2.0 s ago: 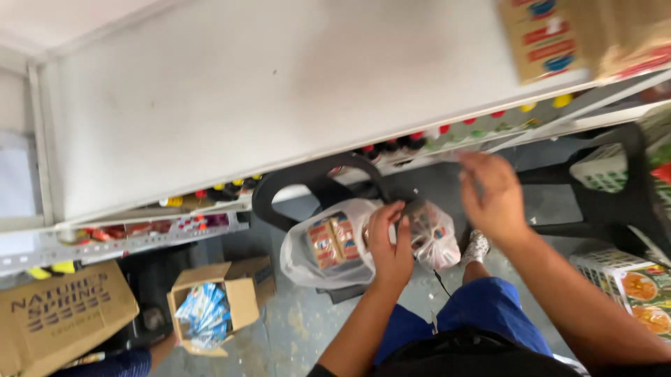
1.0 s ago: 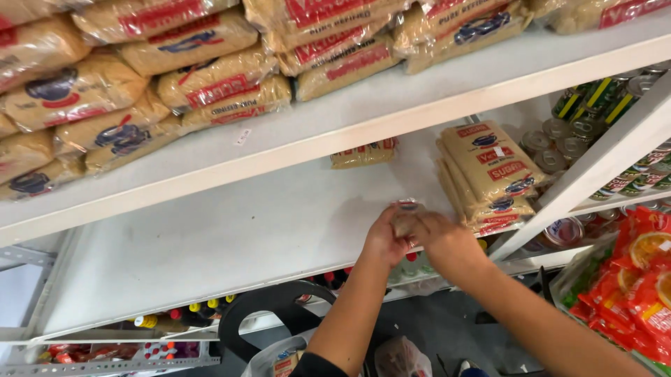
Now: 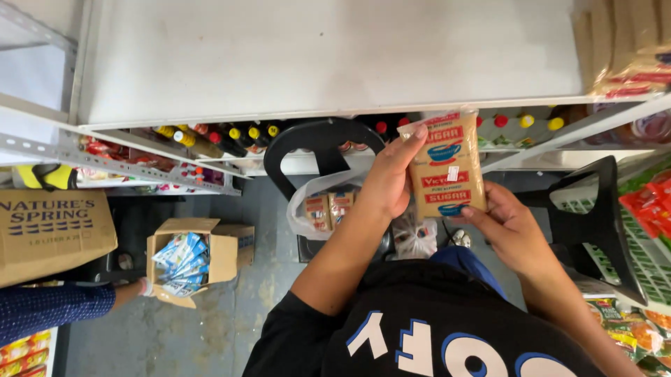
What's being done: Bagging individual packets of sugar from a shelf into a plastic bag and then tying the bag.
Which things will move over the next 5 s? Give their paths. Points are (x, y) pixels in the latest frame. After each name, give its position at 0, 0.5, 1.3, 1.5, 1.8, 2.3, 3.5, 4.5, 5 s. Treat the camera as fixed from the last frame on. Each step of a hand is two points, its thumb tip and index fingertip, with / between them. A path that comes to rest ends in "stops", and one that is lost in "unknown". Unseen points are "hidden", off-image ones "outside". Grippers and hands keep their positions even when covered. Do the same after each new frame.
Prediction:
small brown sugar packet: (446, 165) (428, 164) (447, 183) (440, 177) (411, 178) (374, 231) (358, 217) (359, 198) (359, 198)
left hand: (420, 131)/(442, 129) (402, 134)/(422, 130) (408, 173)/(417, 165) (405, 170)/(413, 164) (393, 174)/(399, 169) (349, 221)/(353, 218) (352, 229)/(345, 218) (355, 214)/(356, 206) (422, 156)/(432, 147)
right hand: (467, 211)/(458, 192) (443, 213)/(486, 160) (471, 196)/(457, 174) (462, 200)/(477, 172) (420, 224)/(421, 187) (386, 228)/(378, 230) (360, 232)/(367, 218) (365, 218)/(359, 211) (495, 149)/(489, 137)

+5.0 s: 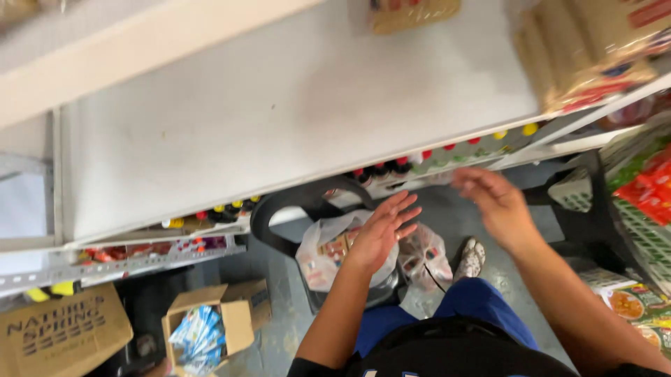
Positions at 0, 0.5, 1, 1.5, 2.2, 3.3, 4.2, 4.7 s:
brown Victoria sugar packet: (629, 26) (593, 36) (582, 67) (454, 207) (405, 251) (413, 252) (348, 246) (357, 250)
left hand: (393, 209)/(405, 193) (575, 63)/(534, 42) (550, 114)/(527, 81) (438, 219)/(433, 192) (361, 242)/(382, 235) (376, 282)/(384, 260) (324, 244)/(346, 256) (346, 258)/(343, 250)
right hand: (470, 187)/(462, 173) (621, 45)/outside (604, 121)/(666, 67) (492, 241)/(509, 198) (445, 290)/(435, 251) (435, 247)/(424, 212) (378, 262)/(369, 241) (359, 248)/(357, 243)

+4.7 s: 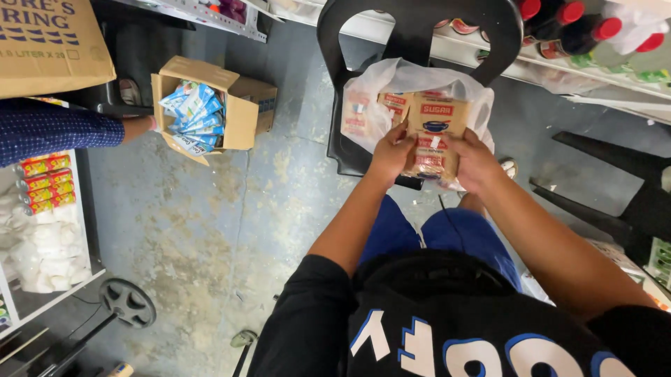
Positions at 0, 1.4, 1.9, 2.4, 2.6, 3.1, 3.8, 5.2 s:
brown Victoria sugar packet: (434, 134) (418, 116) (427, 107) stops
brown Victoria sugar packet: outside outside outside outside outside outside outside (622, 181)
left hand: (415, 136)/(411, 123) (394, 97)/(396, 111) (386, 104)/(380, 105) (593, 110)/(610, 121) outside outside outside (515, 152)/(489, 157)
right hand: (446, 135)/(441, 125) (426, 121)/(429, 116) (462, 127)/(482, 98) outside outside unknown

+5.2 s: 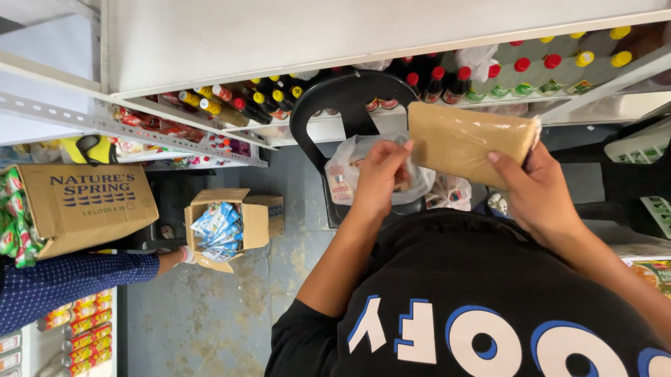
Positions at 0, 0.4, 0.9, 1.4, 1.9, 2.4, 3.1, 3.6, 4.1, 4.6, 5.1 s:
brown Victoria sugar packet: (472, 142) (458, 153) (447, 146) (457, 139) (427, 164) (405, 187) (364, 172) (358, 174) (350, 169) stops
left hand: (406, 146)/(402, 159) (411, 150)/(419, 145) (412, 144)/(422, 141) (413, 153)/(415, 134) (413, 183)/(400, 151) (399, 186)/(400, 183) (336, 173)/(338, 180) (341, 175)/(346, 177) (406, 152)/(416, 151) outside outside
right hand: (495, 156)/(495, 133) (490, 160)/(464, 146) (451, 194)/(452, 155) (495, 152)/(473, 140) (444, 182)/(440, 154) (417, 186)/(412, 183) (372, 184)/(376, 168) (377, 188)/(380, 164) (429, 138)/(425, 126) outside outside

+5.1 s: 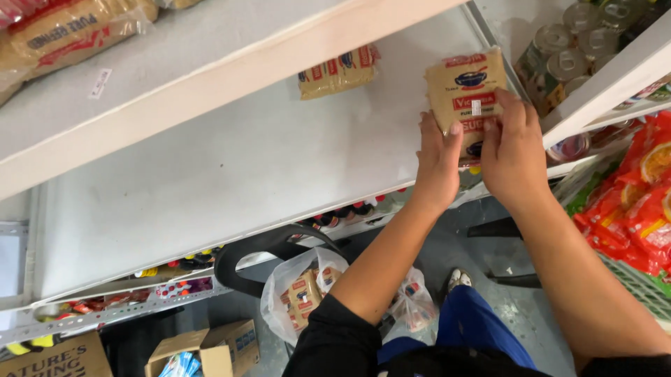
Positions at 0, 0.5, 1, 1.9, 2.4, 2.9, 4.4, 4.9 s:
brown Victoria sugar packet: (469, 101) (386, 249) (341, 300) (334, 302) (330, 311) (291, 301) (292, 284) (290, 288)
white translucent plastic bag: (301, 291) (301, 291) (301, 291) (301, 291) (301, 291) (301, 291) (314, 264) (303, 274)
left hand: (455, 124)/(441, 107) (368, 257)/(370, 225) (316, 309)/(324, 279) (307, 311)/(293, 293) (282, 299)/(302, 285) (272, 290)/(286, 278) (271, 311)/(263, 294) (262, 326)/(250, 305)
right hand: (491, 126)/(499, 92) (409, 269)/(425, 227) (368, 304)/(367, 266) (354, 322)/(342, 285) (379, 306)/(359, 292) (321, 343)/(297, 310) (301, 288)/(300, 283) (287, 294)/(298, 280)

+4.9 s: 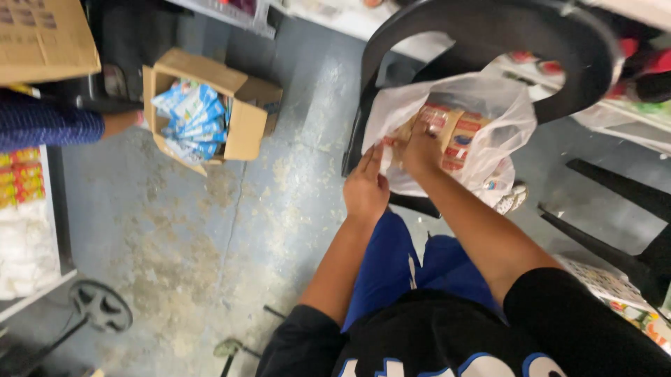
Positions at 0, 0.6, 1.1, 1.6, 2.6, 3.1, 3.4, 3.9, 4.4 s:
left hand: (378, 175)/(382, 142) (531, 194)/(533, 151) outside outside outside outside outside (617, 240)/(582, 181) (636, 264)/(630, 238)
right hand: (396, 136)/(420, 125) (593, 177)/(602, 167) outside unknown

